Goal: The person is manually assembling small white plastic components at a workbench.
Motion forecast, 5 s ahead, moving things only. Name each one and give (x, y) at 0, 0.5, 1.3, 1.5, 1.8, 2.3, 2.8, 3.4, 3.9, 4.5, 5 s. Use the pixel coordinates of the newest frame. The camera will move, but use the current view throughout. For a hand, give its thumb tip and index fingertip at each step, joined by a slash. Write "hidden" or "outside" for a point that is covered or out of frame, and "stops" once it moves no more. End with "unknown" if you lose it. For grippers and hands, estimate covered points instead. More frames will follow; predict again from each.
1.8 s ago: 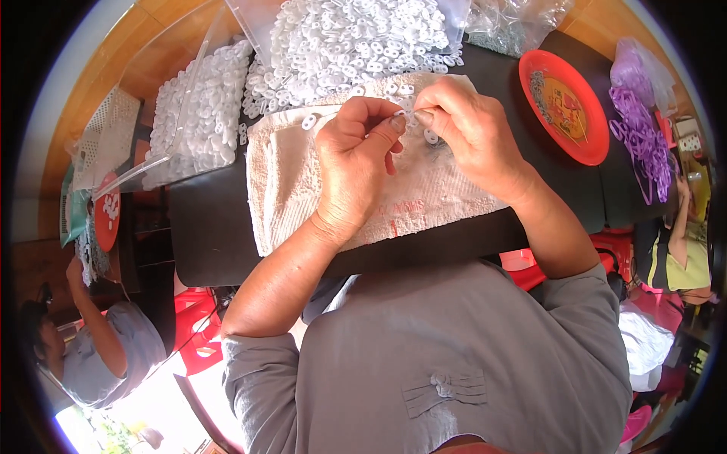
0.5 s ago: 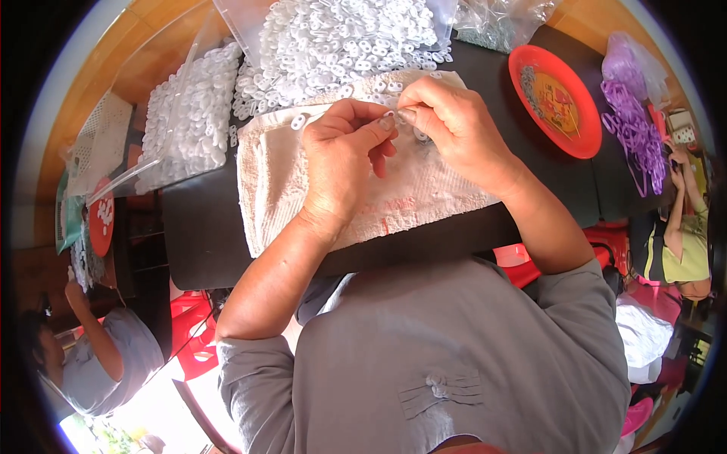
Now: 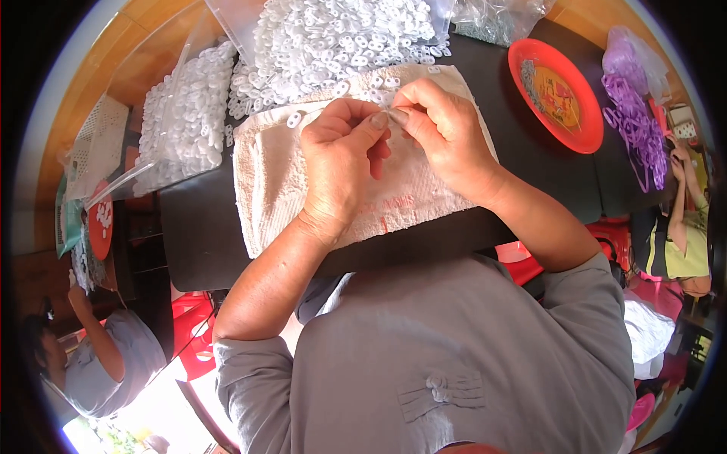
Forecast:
white oval plastic piece: hidden (341, 171) hidden hidden hidden hidden hidden (429, 69) (407, 92) (401, 94) (397, 98)
left hand: (381, 115)/(382, 116) (295, 69)/(301, 71) (298, 73)/(306, 76) (299, 73)/(308, 76) (296, 75)/(303, 77) (312, 79)/(319, 81) (327, 84)/(326, 86) (365, 100)/(364, 101) (373, 103)/(372, 104) (374, 103)/(375, 106) (376, 106)/(377, 107)
right hand: (401, 111)/(400, 110) (405, 96)/(402, 92) (358, 176)/(345, 169) (358, 178)/(345, 169) (366, 184)/(357, 178) (394, 179)/(383, 175) (401, 185)/(397, 181) (437, 69)/(428, 63) (417, 91)/(409, 84) (413, 94)/(405, 84) (410, 98)/(402, 88)

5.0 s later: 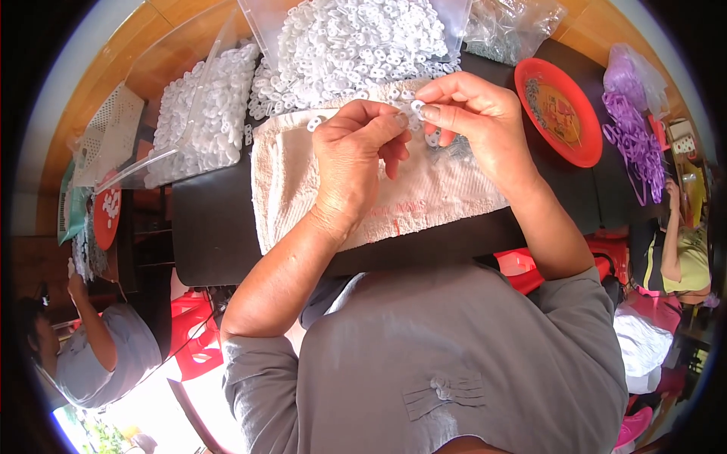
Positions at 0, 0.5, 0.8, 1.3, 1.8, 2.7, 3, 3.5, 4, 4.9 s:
white oval plastic piece: (403, 112) (411, 116) (414, 133) hidden hidden hidden hidden hidden hidden hidden
white oval plastic piece: (418, 109) (418, 110) (419, 125) hidden hidden hidden hidden hidden hidden hidden
left hand: (397, 116)/(397, 117) (410, 122)/(407, 116) (425, 142)/(417, 115) (385, 133)/(376, 115) (382, 115)/(382, 104) (400, 119)/(399, 107) (400, 116)/(401, 107) (397, 112)/(388, 118) (398, 113)/(391, 122) (381, 111)/(372, 122)
right hand: (428, 110)/(421, 101) (429, 108)/(424, 117) (431, 119)/(428, 134) (388, 122)/(396, 138) (383, 114)/(390, 123) (401, 117)/(404, 130) (402, 117)/(409, 131) (404, 116)/(415, 133) (405, 116)/(416, 132) (387, 108)/(389, 120)

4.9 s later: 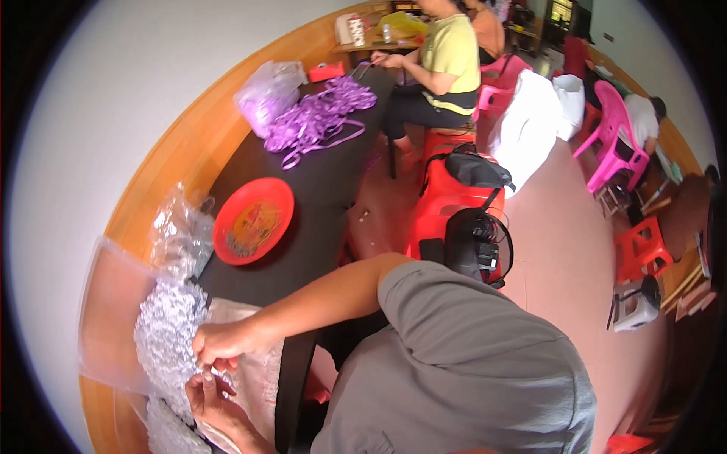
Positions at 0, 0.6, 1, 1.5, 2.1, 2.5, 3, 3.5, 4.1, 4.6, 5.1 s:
white oval plastic piece: hidden (207, 371) (212, 371) (216, 368) (220, 373) (221, 376) (217, 368) (243, 388) (234, 377) (228, 369) (218, 362)
white oval plastic piece: hidden (202, 369) (208, 368) (212, 364) (218, 371) (220, 374) (215, 367) (241, 387) (254, 386) (226, 367) (217, 361)
left hand: (202, 373)/(209, 379) (216, 368)/(200, 366) (221, 369)/(206, 369) (227, 366)/(208, 364) (233, 369)/(213, 370) (235, 370)/(215, 371) (229, 368)/(209, 365) (201, 379)/(191, 370) (201, 371)/(194, 367) (218, 375)/(211, 365) (230, 368)/(215, 361)
right hand: (204, 368)/(212, 369) (197, 364)/(211, 367) (201, 363)/(217, 365) (206, 357)/(221, 360) (213, 366)/(224, 370) (213, 367)/(225, 371) (211, 361)/(222, 363) (241, 380)/(240, 375) (264, 371)/(256, 378) (227, 365)/(232, 363) (214, 358)/(225, 357)

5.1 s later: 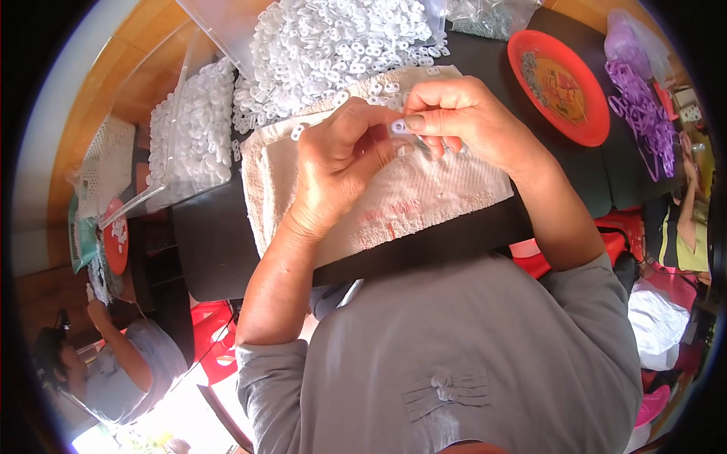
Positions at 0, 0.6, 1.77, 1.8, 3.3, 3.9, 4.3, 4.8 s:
white oval plastic piece: (399, 128) (293, 97) hidden hidden hidden hidden hidden hidden
white oval plastic piece: (399, 125) (293, 94) hidden hidden hidden hidden hidden hidden
tiny metal spring: hidden hidden hidden hidden hidden (407, 147) (395, 141) (392, 136)
left hand: (399, 149)/(396, 122) (286, 104)/(276, 92) (367, 155)/(362, 150) (369, 159)/(364, 154) (405, 143)/(409, 144) (396, 143)/(403, 150) (383, 132)/(392, 137) (384, 169)/(378, 166)
right hand: (407, 122)/(416, 135) (414, 97)/(412, 114) (452, 128)/(450, 127) (448, 132)/(446, 131) (432, 142)/(434, 134) (422, 143)/(425, 138) (407, 136)/(408, 128) (409, 161)/(412, 157)

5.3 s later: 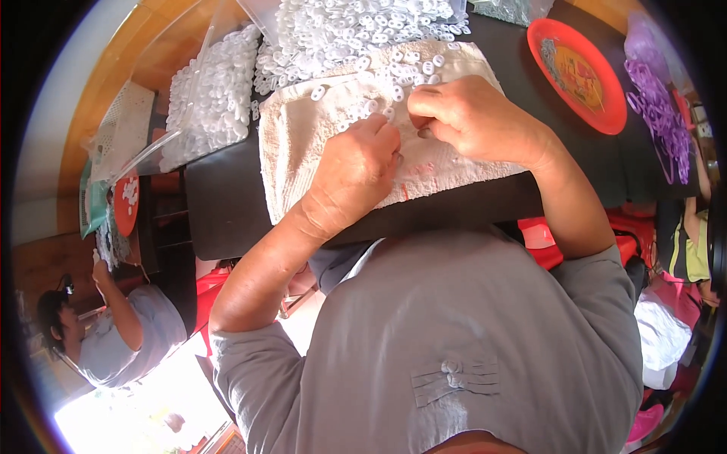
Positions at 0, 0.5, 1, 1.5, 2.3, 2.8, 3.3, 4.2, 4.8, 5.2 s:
white oval plastic piece: hidden hidden hidden hidden hidden hidden hidden (387, 114) (389, 84) (391, 61)
tiny metal spring: (408, 91) (405, 86) (382, 60) (384, 65) (385, 67) (382, 78) (381, 73) hidden hidden hidden
left hand: (397, 155)/(393, 150) (382, 90)/(381, 90) (369, 64)/(374, 65) (372, 69)/(374, 71) (372, 71)/(374, 74) (376, 78)/(375, 79) (371, 71)/(374, 71) (344, 63)/(349, 65) (355, 67)/(359, 70) (359, 68)/(362, 72)
right hand: (435, 127)/(436, 122) (419, 85)/(419, 87) (394, 57)/(397, 59) (398, 64)/(401, 63) (396, 66)/(400, 63) (392, 73)/(394, 71) (395, 72)/(393, 73) (395, 81)/(395, 78) (403, 113)/(407, 110) (398, 65)/(404, 74)

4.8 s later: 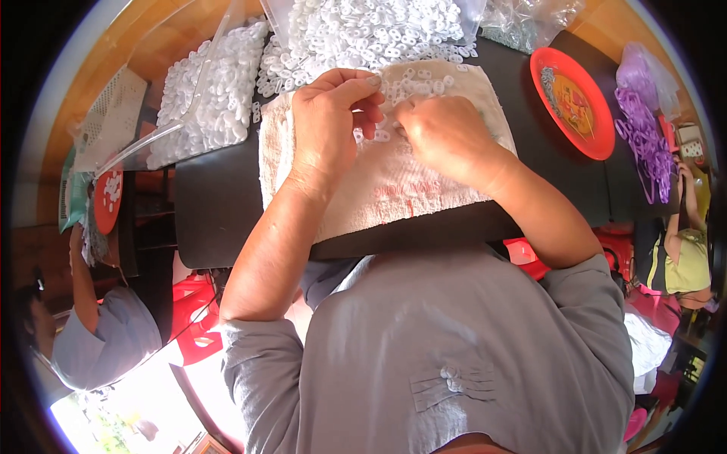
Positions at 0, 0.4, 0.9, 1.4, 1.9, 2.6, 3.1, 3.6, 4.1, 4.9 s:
white oval plastic piece: (405, 101) (411, 79) (410, 79) (410, 80) (409, 79) (408, 79) (403, 79) (407, 78) (406, 84) (390, 158)
left hand: (372, 80)/(375, 83) (378, 81)/(379, 85) (388, 89)/(390, 90) (390, 91)/(390, 93) (388, 90)/(388, 92) (396, 87)/(396, 90) (394, 85)/(392, 92) (398, 88)/(398, 92) (399, 90)/(399, 95) (374, 77)/(380, 79)
right hand: (409, 130)/(413, 128) (415, 84)/(419, 92) (416, 81)/(415, 91) (416, 86)/(417, 93) (415, 83)/(416, 91) (415, 82)/(412, 92) (414, 78)/(409, 92) (416, 82)/(414, 87) (414, 85)/(412, 92) (405, 157)/(404, 153)

